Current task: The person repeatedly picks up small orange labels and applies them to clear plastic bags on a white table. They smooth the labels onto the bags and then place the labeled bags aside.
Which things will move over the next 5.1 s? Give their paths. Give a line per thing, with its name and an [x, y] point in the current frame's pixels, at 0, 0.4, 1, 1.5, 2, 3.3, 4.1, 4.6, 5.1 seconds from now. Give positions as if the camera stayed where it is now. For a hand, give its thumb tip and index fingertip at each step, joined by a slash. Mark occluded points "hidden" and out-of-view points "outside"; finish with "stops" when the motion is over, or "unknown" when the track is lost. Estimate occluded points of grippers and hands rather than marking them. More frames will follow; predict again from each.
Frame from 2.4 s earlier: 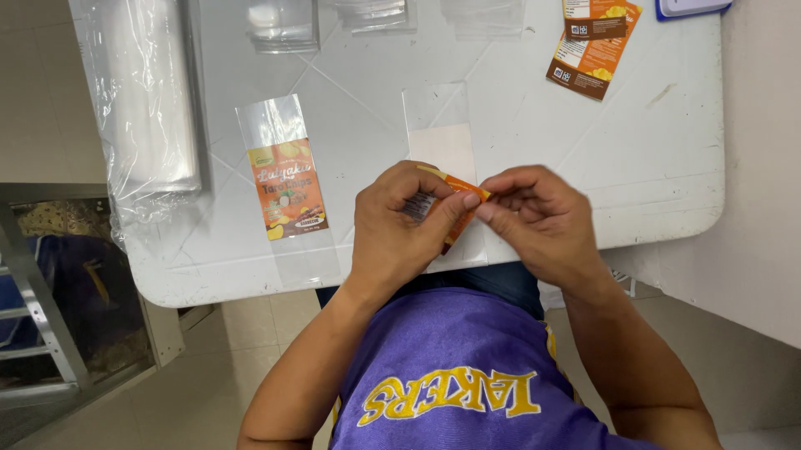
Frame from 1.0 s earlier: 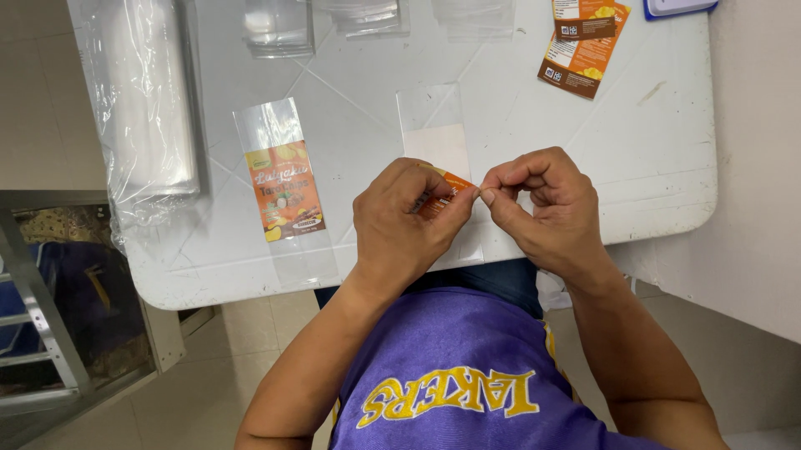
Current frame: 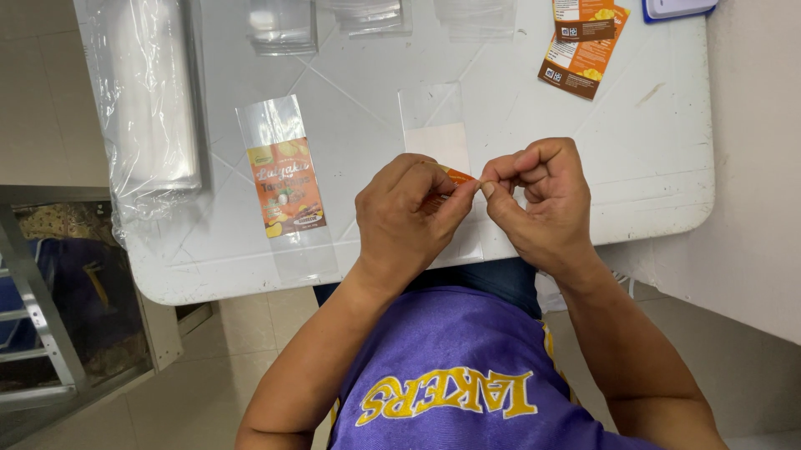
orange nutrition label: [453, 181] [450, 179] [472, 134] [493, 144] [466, 191] [441, 168] stops
left hand: [473, 176]/[445, 194] [478, 181]/[450, 188] [484, 184]/[489, 181] [481, 175]/[485, 179] [451, 165]/[460, 166] [427, 175]/[423, 167] [442, 194]/[428, 150] stops
right hand: [487, 184]/[517, 169] [491, 188]/[521, 171] [499, 174]/[527, 172] [504, 172]/[528, 175] [477, 216]/[455, 179] [459, 181]/[474, 183] [460, 182]/[481, 184] [458, 182]/[479, 184] [448, 130]/[490, 119]

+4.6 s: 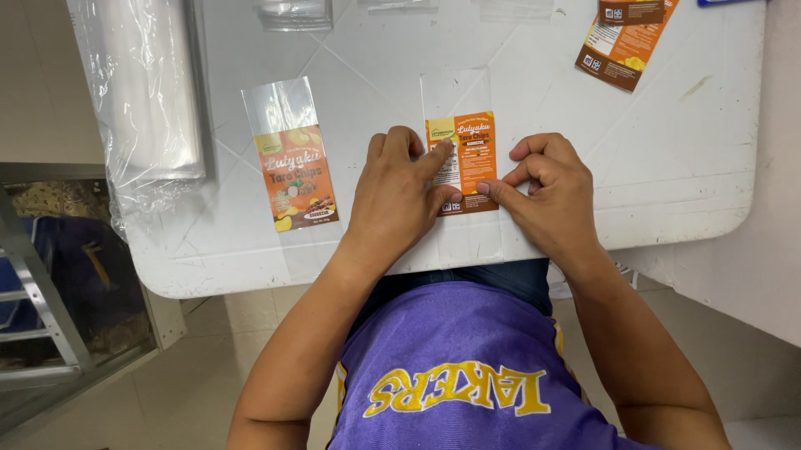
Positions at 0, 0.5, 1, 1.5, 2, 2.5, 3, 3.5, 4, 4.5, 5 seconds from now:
orange nutrition label: [463, 162] [463, 165] [466, 166] [477, 153] [450, 160] [456, 169] [449, 182] [450, 172] [472, 33] outside outside
clear plastic bag with front label: [461, 165] [461, 165] [461, 165] [461, 165] [461, 165] [461, 165] [461, 165] [449, 180] outside outside outside
white backing paper: hidden hidden hidden [459, 168] [407, 199] [351, 228] [391, 225] [630, 284] hidden hidden hidden
orange nutrition label: [630, 10] [630, 10] [630, 10] [630, 10] [630, 10] [630, 10] [630, 10] [630, 10] [630, 10] [630, 10] outside
left hand: [461, 189]/[449, 141] [461, 193]/[448, 142] [454, 178]/[446, 138] [458, 157]/[412, 96] [381, 225]/[354, 160] [328, 246]/[296, 217] [377, 240]/[360, 235] [467, 305]/[478, 218] outside outside [423, 117]/[423, 69]
right hand: [481, 180]/[503, 182] [473, 122]/[518, 111] [482, 135]/[473, 129] [480, 134]/[470, 125] [452, 173]/[472, 125] [456, 213]/[471, 130] [465, 188]/[464, 152] [644, 286]/[636, 267] [619, 284]/[608, 263] [648, 216]/[640, 198] [636, 31]/outside

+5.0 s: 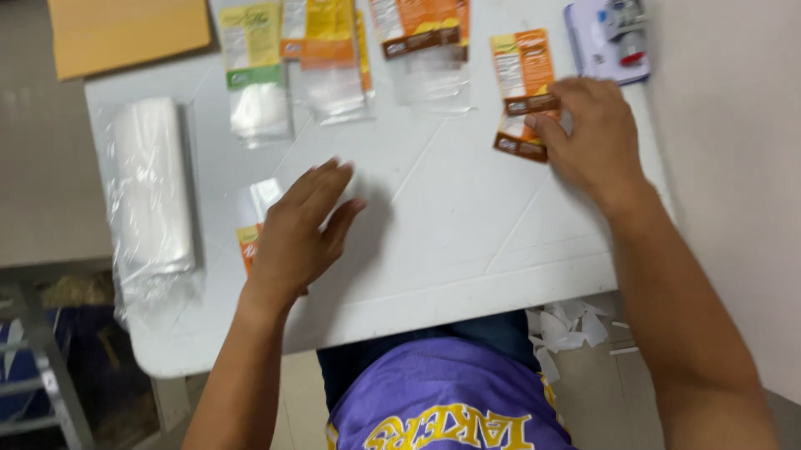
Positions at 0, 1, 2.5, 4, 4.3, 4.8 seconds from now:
clear plastic bag with front label: [254, 244] [321, 230] [394, 239] [387, 235] stops
orange nutrition label: [524, 71] [583, 114] [492, 198] [371, 258] [375, 270] [379, 281]
left hand: [358, 203]/[351, 169] [305, 306]/[298, 282] [427, 286]/[405, 251] [350, 270]/[358, 264] [381, 262]/[374, 266] [394, 269]/[370, 284]
right hand: [534, 119]/[550, 87] [617, 146]/[605, 151] [520, 219]/[528, 209] [442, 268]/[425, 223] [404, 278]/[398, 263] [424, 267]/[435, 244]

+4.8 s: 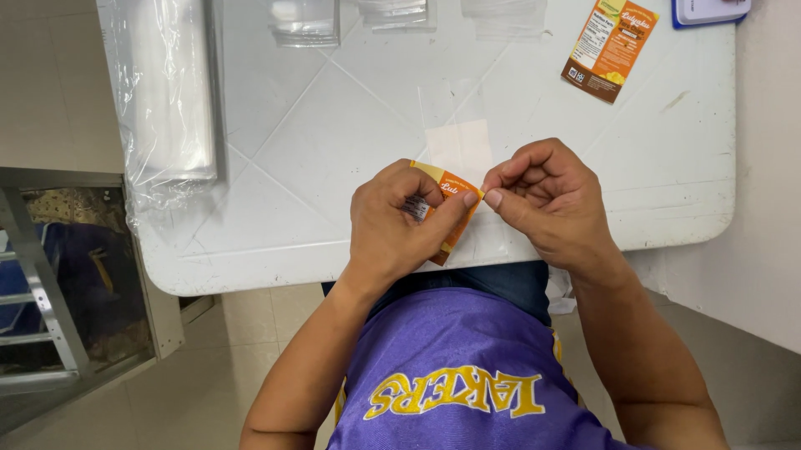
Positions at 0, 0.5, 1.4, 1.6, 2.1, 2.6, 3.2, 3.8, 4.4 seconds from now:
orange nutrition label: [446, 206] [445, 203] [448, 186] [447, 186] [448, 185] [446, 148] [441, 146] [467, 203] [482, 205]
left hand: [470, 192]/[438, 208] [472, 194]/[436, 210] [472, 185]/[436, 206] [471, 186]/[434, 208] [472, 190]/[435, 206] [473, 190]/[479, 183] [477, 184]/[480, 184] [448, 181]/[455, 180] [480, 187]/[469, 174]
right hand: [492, 197]/[508, 173] [489, 198]/[506, 182] [487, 193]/[503, 185] [486, 190]/[502, 184] [489, 192]/[511, 178] [500, 175]/[526, 163] [496, 178]/[511, 180] [498, 179]/[487, 176] [485, 206]/[474, 212]

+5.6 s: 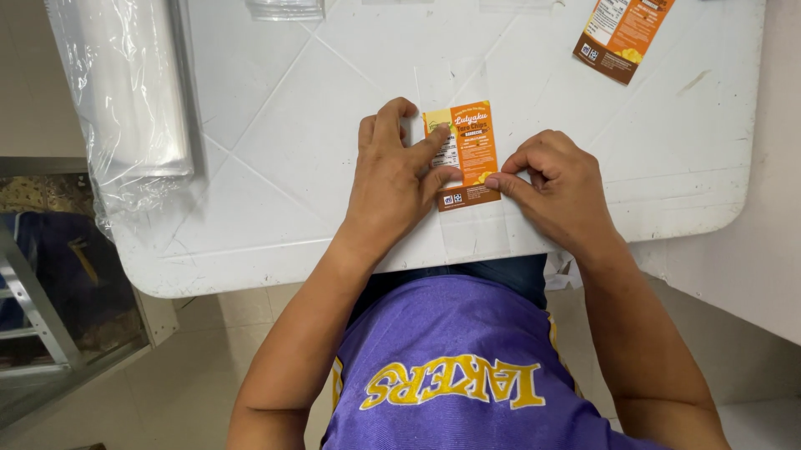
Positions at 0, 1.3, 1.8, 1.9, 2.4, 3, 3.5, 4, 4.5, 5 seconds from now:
orange nutrition label: [462, 155] [463, 157] [462, 157] [462, 156] [462, 157] [461, 158] [463, 152] [469, 149] [487, 129] [455, 149]
white backing paper: hidden hidden hidden hidden hidden hidden hidden hidden [456, 145] [394, 295]
left hand: [465, 169]/[447, 127] [467, 182]/[446, 128] [468, 184]/[446, 130] [468, 183]/[446, 130] [467, 184]/[446, 129] [461, 185]/[443, 130] [432, 170]/[404, 78] [429, 144]/[388, 54] [465, 136]/[397, 64] [365, 303]/[363, 232]
right hand: [488, 176]/[506, 173] [490, 179]/[506, 177] [489, 179]/[506, 175] [490, 179]/[506, 173] [470, 135]/[497, 120] [485, 84]/[510, 95] [476, 119]/[465, 107] [477, 121]/[466, 106] [475, 133]/[466, 107] [434, 199]/[469, 113]

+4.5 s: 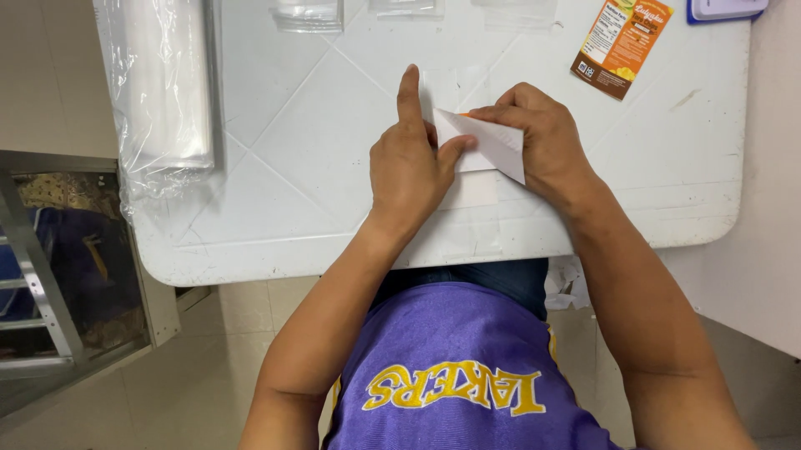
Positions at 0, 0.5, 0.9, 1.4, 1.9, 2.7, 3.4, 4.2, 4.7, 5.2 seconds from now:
clear plastic bag with front label: [468, 183] [468, 183] [468, 158] [498, 127] outside outside stops
orange nutrition label: [491, 140] [459, 158] [471, 148] [512, 127] outside outside stops
white backing paper: [461, 148] [396, 287] [397, 229] [349, 183] [333, 178] [343, 180] [353, 175] [345, 176] [360, 149] [542, 239]
orange nutrition label: [621, 45] [621, 45] [621, 45] [621, 45] [621, 45] [609, 35] [609, 30] hidden hidden hidden
left hand: [469, 139]/[408, 72] [368, 293]/[369, 225] [373, 227]/[355, 181] [325, 189]/[298, 148] [311, 187]/[289, 150] [320, 186]/[299, 156] [328, 183]/[308, 154] [327, 184]/[294, 183] [333, 173]/[323, 155] [435, 212]/[437, 200]
right hand: [478, 138]/[470, 114] [438, 198]/[473, 119] [438, 208]/[427, 193] [586, 169]/[571, 154] outside [610, 85]/outside [612, 84]/[642, 6] unknown

